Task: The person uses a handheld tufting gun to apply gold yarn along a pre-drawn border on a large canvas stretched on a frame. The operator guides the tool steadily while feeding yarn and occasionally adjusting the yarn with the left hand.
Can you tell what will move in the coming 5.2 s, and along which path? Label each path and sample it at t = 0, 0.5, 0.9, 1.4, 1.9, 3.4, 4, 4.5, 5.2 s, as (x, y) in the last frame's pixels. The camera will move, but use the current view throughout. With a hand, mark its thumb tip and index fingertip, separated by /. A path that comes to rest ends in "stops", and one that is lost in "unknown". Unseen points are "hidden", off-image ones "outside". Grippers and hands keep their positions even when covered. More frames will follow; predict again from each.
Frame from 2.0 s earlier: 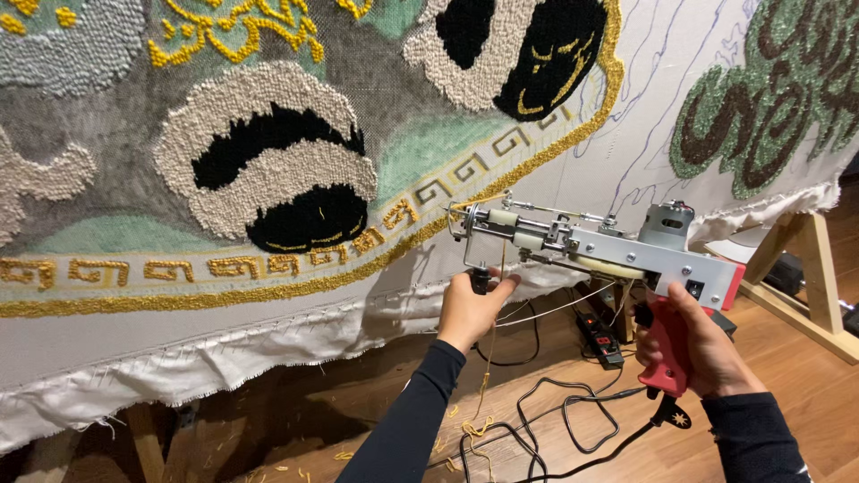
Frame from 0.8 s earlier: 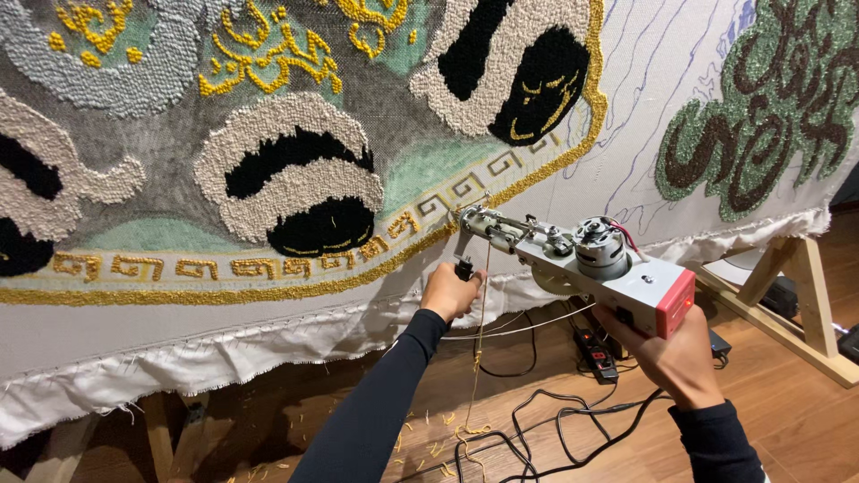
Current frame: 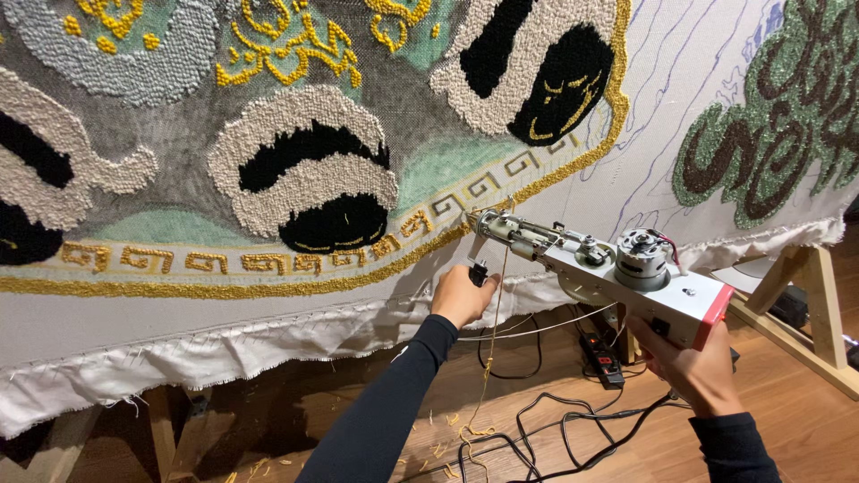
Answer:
silver tufting gun with red handle: (612, 280) (612, 279) (593, 275) (547, 273) (546, 265) (541, 261) (544, 261) (545, 262) (624, 276)
left hand: (498, 277)/(475, 288) (497, 275)/(475, 292) (487, 272)/(471, 291) (463, 271)/(444, 273) (441, 259)/(427, 259) (432, 255)/(425, 244) (432, 252)/(423, 244) (431, 257)/(422, 244) (520, 283)/(511, 293)
right hand: (631, 323)/(643, 325) (626, 322)/(636, 330) (613, 319)/(623, 317) (565, 332)/(582, 303) (557, 327)/(569, 301) (542, 319)/(552, 290) (549, 320)/(556, 300) (543, 319)/(553, 296) (648, 337)/(638, 320)

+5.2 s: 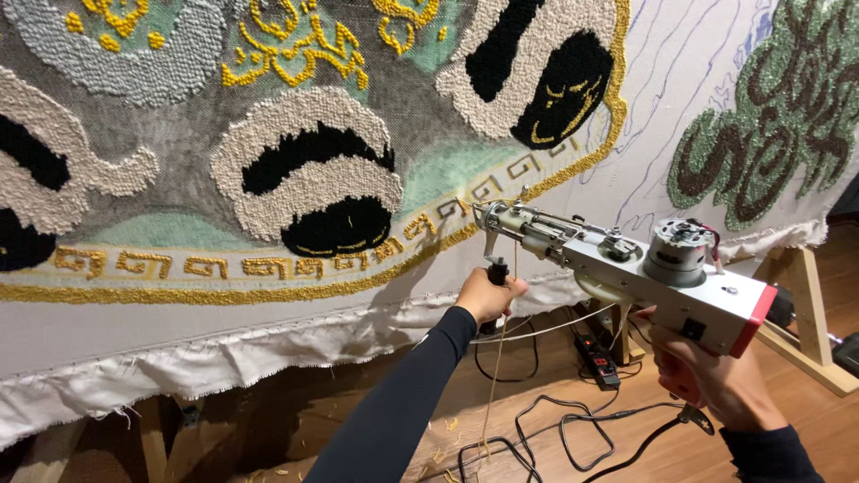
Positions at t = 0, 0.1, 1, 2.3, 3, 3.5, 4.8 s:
silver tufting gun with red handle: (634, 276) (643, 277) (611, 269) (550, 255) (550, 254) (550, 252) (637, 264)
left hand: (527, 284)/(516, 294) (523, 292)/(512, 296) (498, 285)/(497, 293) (439, 260)/(430, 253) (436, 260)/(428, 252) (434, 257)/(427, 246) (523, 270)/(512, 282)
right hand: (662, 337)/(649, 320) (670, 336)/(657, 320) (628, 316)/(632, 323) (559, 317)/(569, 289) (555, 316)/(564, 295) (555, 313)/(565, 295) (658, 312)/(655, 322)

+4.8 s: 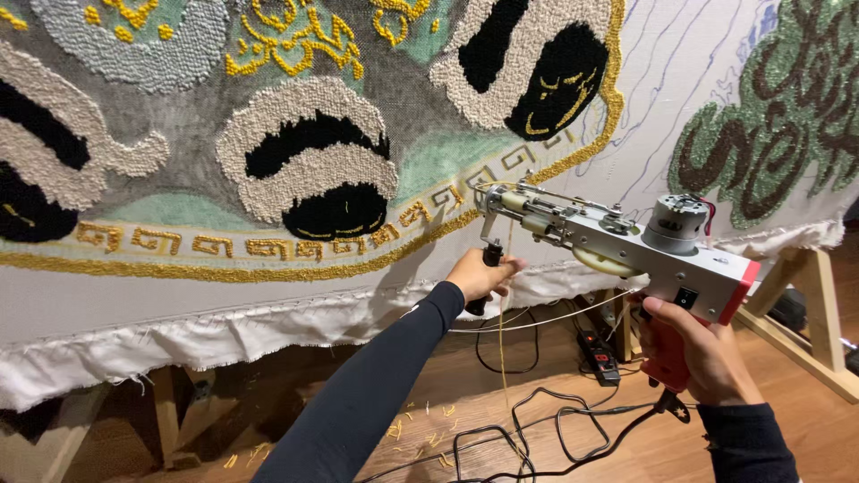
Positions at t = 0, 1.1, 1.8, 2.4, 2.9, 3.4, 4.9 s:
silver tufting gun with red handle: (636, 256) (622, 264) (615, 262) (637, 259) (621, 254) (617, 252) (564, 242)
left hand: (524, 261)/(515, 273) (516, 278)/(508, 266) (507, 278)/(512, 279) (523, 268)/(527, 266) (515, 274)/(511, 282) (508, 272)/(506, 278) (464, 244)/(445, 249)
right hand: (652, 304)/(651, 314) (643, 311)/(646, 320) (634, 303)/(633, 313) (663, 304)/(657, 317) (639, 293)/(626, 301) (633, 291)/(627, 305) (569, 299)/(587, 264)

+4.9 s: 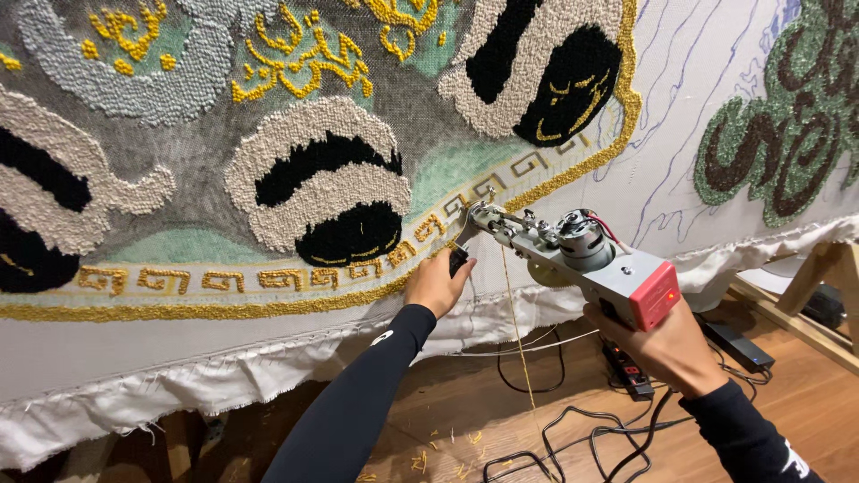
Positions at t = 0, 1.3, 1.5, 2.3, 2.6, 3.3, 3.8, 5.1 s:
silver tufting gun with red handle: (580, 256) (569, 255) (569, 255) (573, 254) (597, 258) (667, 270) (627, 276) (591, 275)
left hand: (474, 262)/(455, 267) (465, 256)/(445, 259) (465, 252)/(443, 257) (465, 252)/(445, 257) (493, 260)/(463, 246) (527, 283)/(533, 283) (490, 300)/(492, 309) (468, 295)/(470, 305)
right hand: (592, 316)/(607, 279) (578, 317)/(586, 290) (578, 316)/(588, 292) (579, 316)/(589, 290) (610, 312)/(607, 312) (701, 320)/(672, 338) (654, 322)/(619, 340) (605, 313)/(570, 333)

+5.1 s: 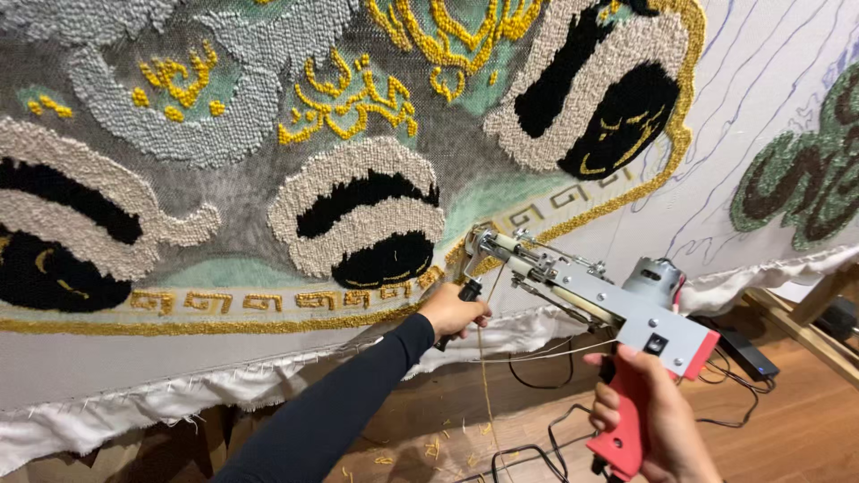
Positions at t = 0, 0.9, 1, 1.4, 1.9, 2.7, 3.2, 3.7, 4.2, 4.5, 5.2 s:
silver tufting gun with red handle: (612, 303) (594, 310) (595, 310) (592, 310) (592, 308) (600, 309) (602, 307) (606, 306) (611, 307) (613, 306) (634, 308)
left hand: (487, 307)/(487, 314) (470, 298)/(458, 294) (468, 295)/(457, 295) (467, 294)/(455, 296) (463, 296)/(451, 296) (469, 293)/(458, 290) (470, 291)/(460, 290) (474, 289)/(463, 287) (480, 289)/(468, 287) (480, 286)/(470, 285) (496, 297)/(484, 301)
right hand: (628, 353)/(591, 363) (596, 349)/(561, 365) (594, 348)/(559, 363) (592, 346)/(561, 364) (590, 345)/(558, 363) (596, 345)/(564, 362) (600, 342)/(570, 363) (606, 343)/(575, 362) (608, 344)/(578, 363) (612, 344)/(581, 362) (637, 349)/(590, 360)

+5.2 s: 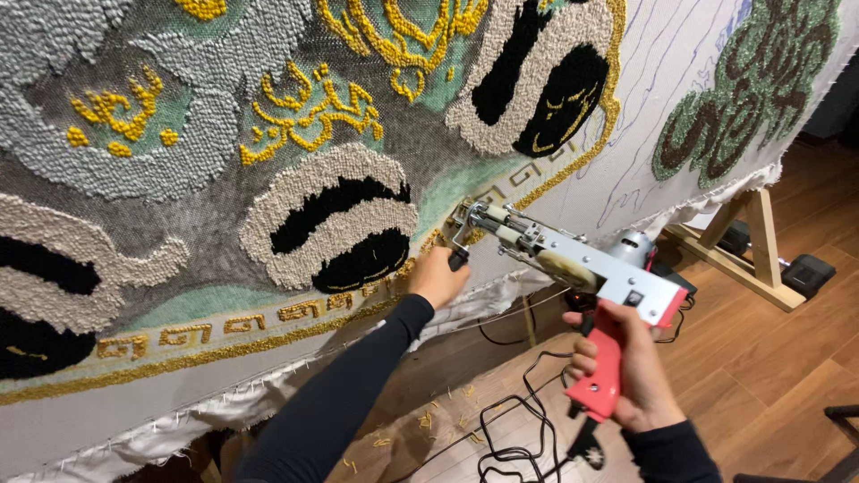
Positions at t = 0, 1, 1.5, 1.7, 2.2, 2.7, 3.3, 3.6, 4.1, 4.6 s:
silver tufting gun with red handle: (599, 266) (639, 270) (614, 271) (626, 270) (640, 272) (642, 269) (634, 265) (622, 266) (619, 264) (602, 263)
left hand: (467, 269)/(456, 273) (517, 297)/(525, 296) (506, 298)/(505, 302) (512, 300)/(506, 301) (452, 225)/(456, 230) (454, 223)/(459, 225) (499, 300)/(502, 286) (506, 302)/(520, 280) (513, 288)/(519, 289) (502, 288)/(502, 287)
right hand: (609, 305)/(567, 320) (670, 312)/(622, 332) (639, 311)/(598, 330) (651, 311)/(610, 330) (666, 315)/(625, 332) (669, 312)/(625, 330) (661, 312)/(619, 327) (649, 310)/(607, 328) (645, 308)/(603, 324) (624, 310)/(585, 323)

